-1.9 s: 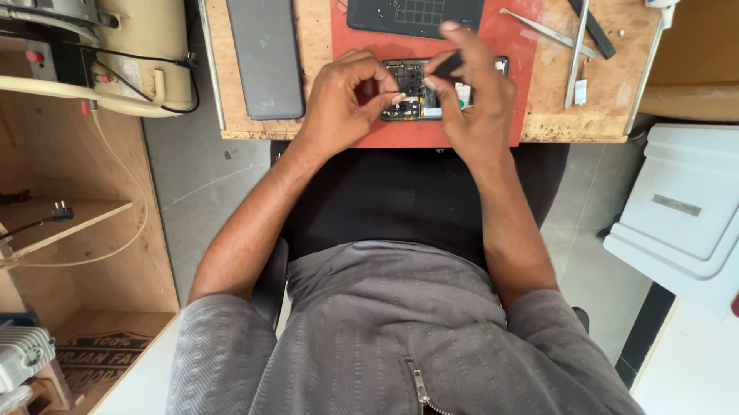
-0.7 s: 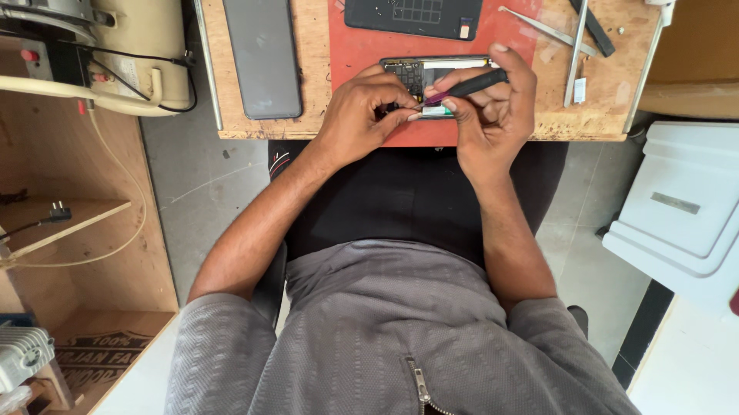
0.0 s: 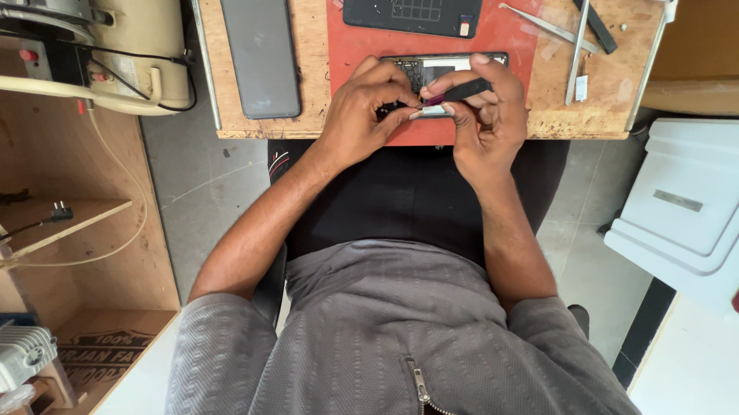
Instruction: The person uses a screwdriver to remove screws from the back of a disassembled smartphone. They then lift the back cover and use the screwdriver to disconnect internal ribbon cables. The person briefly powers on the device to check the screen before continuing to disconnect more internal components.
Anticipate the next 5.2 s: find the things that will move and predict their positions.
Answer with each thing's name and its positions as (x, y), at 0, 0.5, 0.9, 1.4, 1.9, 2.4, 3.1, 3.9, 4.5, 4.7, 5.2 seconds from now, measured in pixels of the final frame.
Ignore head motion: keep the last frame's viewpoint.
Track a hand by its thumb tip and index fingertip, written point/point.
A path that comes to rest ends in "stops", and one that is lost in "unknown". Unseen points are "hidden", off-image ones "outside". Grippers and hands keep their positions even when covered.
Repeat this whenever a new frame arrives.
black and purple precision screwdriver: (457, 92) (445, 101) (436, 106) (432, 109) (439, 101) (420, 117) (424, 111) (436, 98) (447, 95) (449, 94) (429, 101)
left hand: (417, 117)/(415, 105) (410, 131)/(418, 109) (410, 130)/(414, 110) (409, 129)/(416, 108) (359, 37)/(363, 17) (374, 13)/(374, 13) (386, 94)/(373, 87) (384, 118)/(379, 110) (404, 119)/(398, 108) (403, 117)/(398, 107) (389, 129)/(397, 113)
right hand: (446, 96)/(476, 56) (445, 104)/(450, 72) (443, 109)/(438, 80) (434, 109)/(432, 83) (415, 108)/(433, 74) (426, 108)/(418, 84) (416, 110)/(419, 81) (416, 105)/(433, 70) (427, 103)/(472, 57) (427, 101)/(472, 55) (431, 100)/(433, 71)

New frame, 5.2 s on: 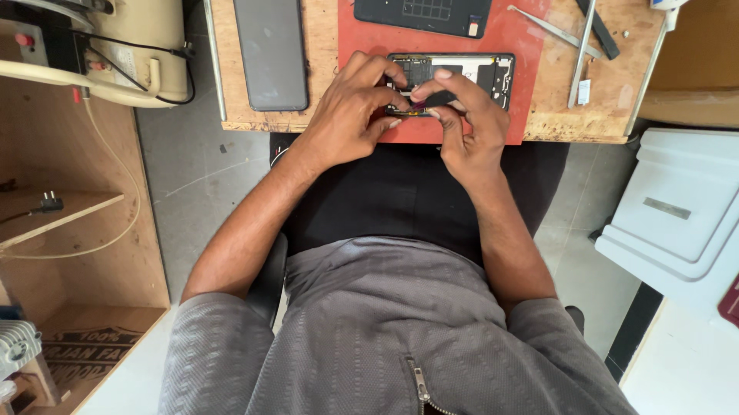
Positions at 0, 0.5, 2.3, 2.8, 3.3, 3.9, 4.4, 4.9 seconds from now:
black and purple precision screwdriver: (435, 99) (424, 107) (431, 101) (415, 117) (420, 104) (460, 64) (460, 39) (456, 31)
left hand: (393, 127)/(401, 111) (389, 127)/(401, 110) (388, 12)/outside (386, 1)/(383, 4) unknown
right hand: (437, 99)/(441, 68) (431, 105)/(423, 82) (413, 110)/(421, 72) (413, 110)/(409, 84) (401, 115)/(411, 81) (433, 71)/(494, 16) (430, 48)/outside (433, 39)/outside

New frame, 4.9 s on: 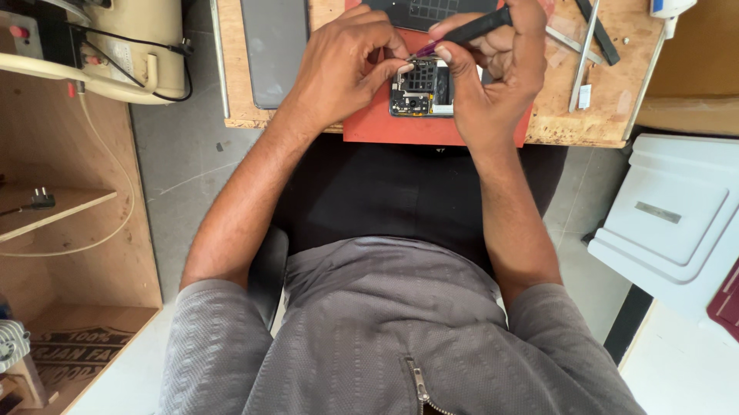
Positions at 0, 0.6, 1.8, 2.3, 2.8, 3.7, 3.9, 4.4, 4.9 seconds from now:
black and purple precision screwdriver: (465, 32) (454, 28) (438, 38) (442, 33) (430, 43) (440, 29) (454, 22) (434, 22) (424, 29)
left hand: (409, 66)/(395, 58) (410, 61)/(402, 50) (390, 45)/(400, 33) unknown
right hand: (441, 40)/outside (449, 33)/outside (426, 44)/(437, 1) (427, 38)/outside (417, 42)/outside (416, 38)/outside (425, 27)/outside (432, 32)/outside (428, 38)/outside

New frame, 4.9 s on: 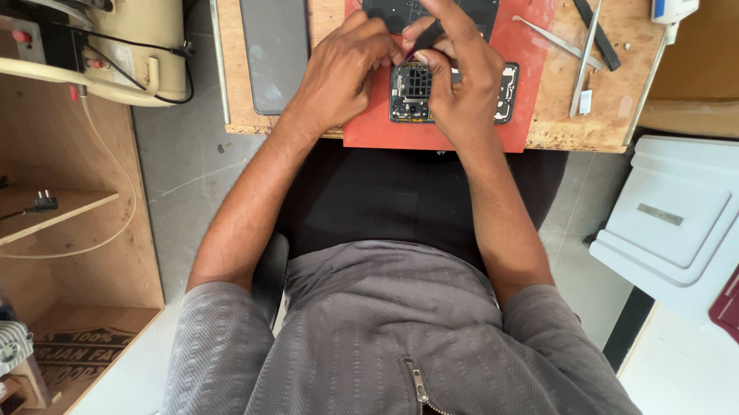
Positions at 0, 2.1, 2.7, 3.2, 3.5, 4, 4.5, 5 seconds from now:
black and purple precision screwdriver: (426, 37) (432, 25) (427, 27) (446, 35) (435, 40) (417, 54) (419, 44) (439, 40)
right hand: (429, 45)/outside (402, 38)/outside (412, 35)/outside (424, 43)/outside (429, 44)/outside (410, 56)/(417, 14) (411, 49)/(420, 9) (417, 45)/outside

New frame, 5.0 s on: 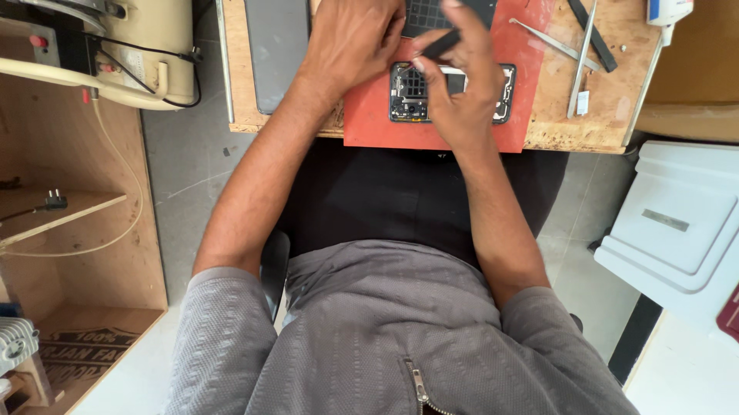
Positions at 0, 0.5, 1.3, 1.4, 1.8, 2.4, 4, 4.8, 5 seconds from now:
black and purple precision screwdriver: (438, 46) (465, 74) (455, 77) (451, 77) (435, 83) (419, 90) (425, 82) (451, 69) (449, 71)
left hand: (397, 19)/(392, 11) (390, 103)/(385, 94) (397, 107)/(389, 99) (397, 108)/(389, 98) (397, 107)/(393, 98) (380, 104)/(399, 92) (374, 1)/(367, 2) (394, 104)/(377, 95) (397, 105)/(383, 94)
right hand: (417, 51)/(454, 6) (438, 81)/(502, 36) (428, 84)/(483, 33) (427, 84)/(478, 35) (431, 84)/(445, 48) (429, 88)/(419, 61) (412, 92)/(419, 50) (423, 76)/(474, 31) (422, 81)/(474, 31)

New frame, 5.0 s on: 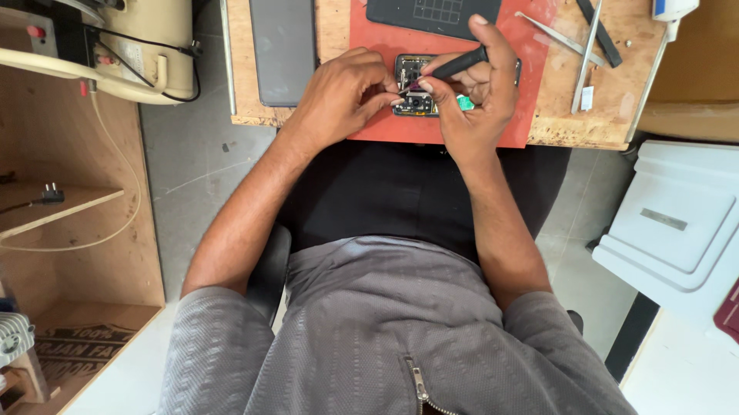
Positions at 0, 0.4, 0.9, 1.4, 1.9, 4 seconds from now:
black and purple precision screwdriver: (451, 67) (435, 74) (446, 70) (432, 77) (419, 83) (401, 103)
left hand: (397, 102)/(384, 91) (398, 103)/(388, 93) (399, 101)/(385, 91) (384, 102)/(390, 93) (363, 104)/(392, 96) (378, 21)/(361, 26)
right hand: (423, 77)/(478, 25) (421, 80)/(453, 35) (427, 79)/(470, 30) (424, 80)/(441, 38) (420, 85)/(415, 51) (397, 94)/(383, 64)

